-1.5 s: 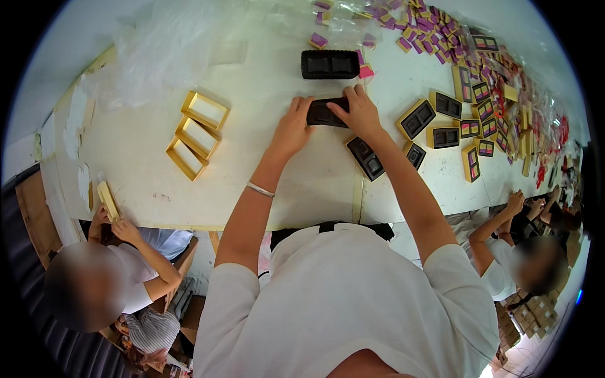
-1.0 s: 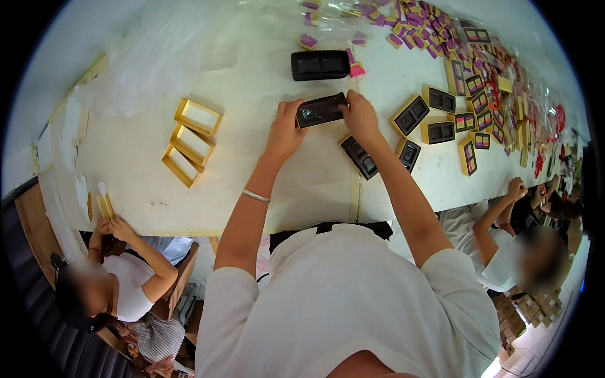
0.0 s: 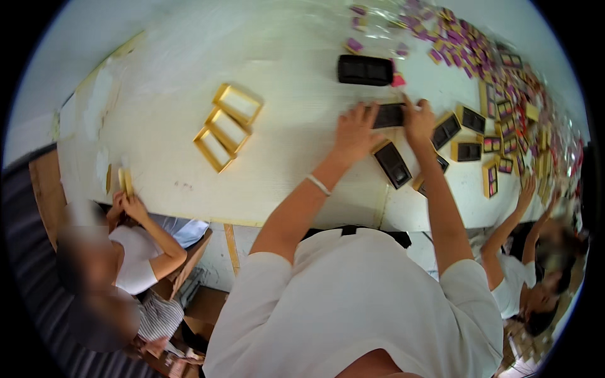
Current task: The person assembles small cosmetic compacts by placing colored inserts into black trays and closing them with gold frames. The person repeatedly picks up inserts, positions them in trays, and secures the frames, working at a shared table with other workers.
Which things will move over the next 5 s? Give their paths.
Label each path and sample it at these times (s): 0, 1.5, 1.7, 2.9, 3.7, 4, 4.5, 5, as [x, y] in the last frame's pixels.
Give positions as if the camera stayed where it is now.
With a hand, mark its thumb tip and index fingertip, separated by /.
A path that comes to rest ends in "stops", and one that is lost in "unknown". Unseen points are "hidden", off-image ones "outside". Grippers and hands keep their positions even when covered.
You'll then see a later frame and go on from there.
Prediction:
black tray in gold box: [388, 115] [451, 137] stops
gold cardboard box: [237, 104] [340, 140] [347, 143] [337, 132] [404, 127] stops
black plastic tray: hidden [362, 142] [348, 140] [338, 130] [406, 127] stops
gold cardboard box: [228, 129] [228, 129] [228, 129] [228, 129] [235, 127] [298, 123] [350, 135] [347, 138]
black plastic tray: hidden hidden hidden hidden [376, 61] [386, 99] [368, 136] [347, 135]
gold cardboard box: [215, 148] [215, 148] [215, 148] [215, 148] [214, 151] [273, 145] [344, 162] [344, 162]
left hand: [378, 137]/[373, 102] [326, 150]/[340, 123] [335, 154]/[340, 123] [330, 149]/[335, 120] [229, 141]/[235, 111] [293, 139]/[301, 109] [334, 155]/[333, 118] [338, 150]/[339, 117]
right hand: [403, 108]/[404, 94] [366, 127]/[367, 130] [352, 126]/[366, 114] [356, 144]/[351, 136] [396, 83]/[401, 77] [414, 106]/[409, 110] [377, 129]/[393, 128] [364, 131]/[368, 123]

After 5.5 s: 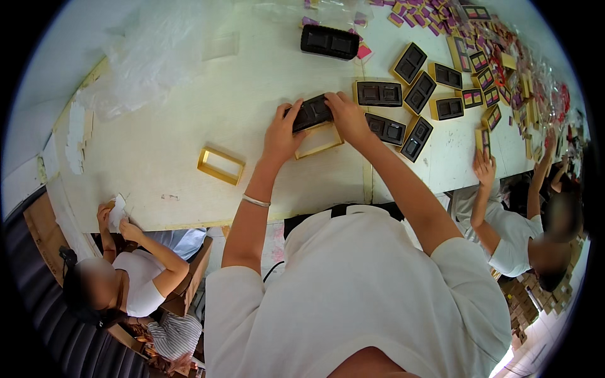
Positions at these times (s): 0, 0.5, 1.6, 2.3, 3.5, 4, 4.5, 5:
gold cardboard box: [377, 94] [377, 94] [377, 94] [406, 104] [417, 92] stops
black plastic tray: [379, 94] [379, 94] [379, 94] [407, 104] [418, 92] stops
gold cardboard box: [309, 115] [311, 112] [310, 111] [356, 92] [370, 84] stops
black plastic tray: [309, 112] [311, 109] [310, 108] [357, 92] [372, 83] stops
gold cardboard box: [319, 140] [319, 140] [319, 140] [338, 138] [333, 136] [333, 138] [375, 131] [378, 126]
black plastic tray: hidden hidden hidden hidden [334, 132] [331, 135] [375, 130] [378, 125]
gold cardboard box: [221, 165] [221, 165] [221, 165] [221, 165] [221, 165] [221, 165] [221, 165] [298, 145]
left hand: [306, 132]/[301, 99] [302, 132]/[301, 98] [308, 132]/[302, 99] [323, 158]/[314, 131] [320, 149]/[316, 118] [323, 155]/[316, 126] [267, 141]/[230, 124] [298, 159]/[300, 124]
right hand: [326, 105]/[325, 95] [341, 115]/[324, 102] [326, 116]/[325, 111] [381, 101]/[373, 84] [347, 125]/[355, 106] [346, 133]/[349, 121] [359, 129]/[366, 99] [341, 53]/[341, 52]

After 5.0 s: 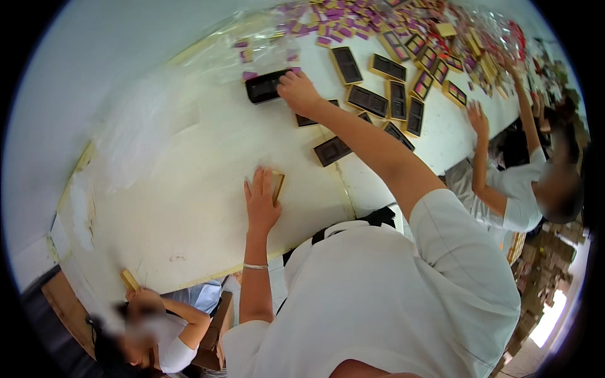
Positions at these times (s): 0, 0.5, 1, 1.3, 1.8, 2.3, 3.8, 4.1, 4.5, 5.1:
black tray in gold box: [399, 136] [399, 136] [399, 136] [399, 136] [399, 136] [395, 147] [431, 137] [431, 137] [431, 126] [443, 123]
black tray in gold box: [415, 116] [415, 116] [415, 116] [415, 116] [415, 116] [415, 116] [415, 116] [415, 116] [451, 101] hidden
gold cardboard box: [271, 188] [288, 178] [286, 183] [282, 188] [277, 195] [295, 173] [371, 139] [373, 139] [384, 135] [386, 131]
black plastic tray: [269, 85] [306, 180] [285, 182] [283, 187] [278, 194] [296, 173] [371, 138] [373, 138] [381, 135] [388, 130]
left hand: [277, 200]/[268, 169] [282, 191]/[268, 167] [285, 194]/[276, 170] [282, 201]/[269, 179] [279, 207]/[266, 185] [309, 183]/[304, 149] [380, 149]/[382, 121] [382, 150]/[384, 122] [393, 147]/[395, 118] outside
right hand: [285, 95]/[284, 93] [301, 181]/[308, 173] [281, 182]/[293, 159] [294, 185]/[298, 178] [291, 188]/[293, 180] [371, 131]/[385, 113] [439, 96]/[442, 86] [443, 97]/[447, 89] [430, 112]/[436, 98] [264, 164]/[248, 152]

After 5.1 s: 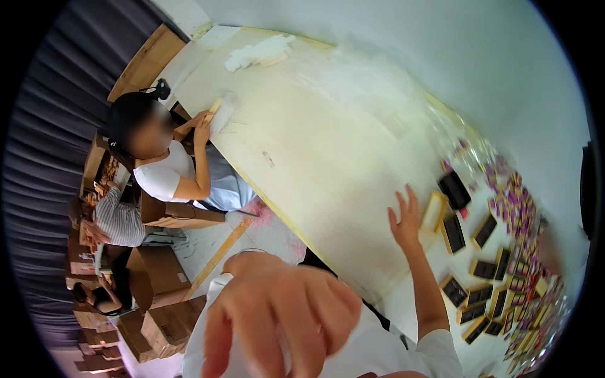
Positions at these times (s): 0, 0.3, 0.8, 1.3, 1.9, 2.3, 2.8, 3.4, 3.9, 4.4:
stack of flat white box blanks: [271, 49] [271, 49] [265, 55] [261, 63] [331, 200] [359, 213] [359, 213] [359, 213] [358, 211] [356, 209]
left hand: outside [99, 178]/[130, 148] [257, 63]/[260, 81] [257, 73]/[257, 76] [298, 267]/[304, 272] [320, 285]/[321, 276] unknown
right hand: [391, 209]/[396, 192] [316, 182]/[317, 167] [297, 157]/[296, 143] [295, 170]/[294, 157] [353, 215]/[377, 192] [388, 284]/[403, 269] [365, 295]/[378, 280] [375, 284]/[388, 268] [378, 220]/[382, 218] [366, 245]/[379, 238]

